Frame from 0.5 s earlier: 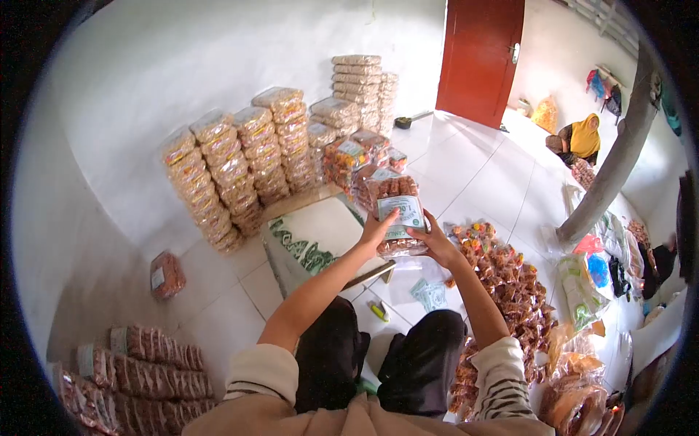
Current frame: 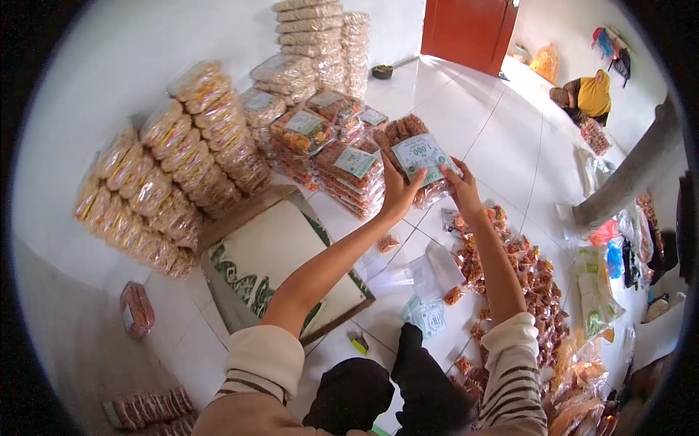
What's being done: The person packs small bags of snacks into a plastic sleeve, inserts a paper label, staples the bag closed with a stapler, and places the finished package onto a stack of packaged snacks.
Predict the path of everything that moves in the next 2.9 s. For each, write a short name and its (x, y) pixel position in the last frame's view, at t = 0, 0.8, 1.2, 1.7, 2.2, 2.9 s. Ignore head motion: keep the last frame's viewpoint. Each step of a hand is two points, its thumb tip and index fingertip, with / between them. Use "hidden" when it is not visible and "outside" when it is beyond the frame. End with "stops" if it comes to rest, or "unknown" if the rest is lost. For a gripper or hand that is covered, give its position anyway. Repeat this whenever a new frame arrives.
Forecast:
labeled clear package of brown snacks: (415, 160) (375, 147) stops
left hand: (425, 173)/(382, 152) (391, 161)/(380, 139) (409, 159)/(397, 137) (411, 263)/(413, 250) (417, 293)/(419, 275) (425, 280)/(425, 276)
right hand: (443, 168)/(445, 161) (395, 148)/(401, 148) (424, 163)/(427, 162) (458, 229)/(455, 229) (429, 300)/(434, 286) (429, 264)/(430, 261)

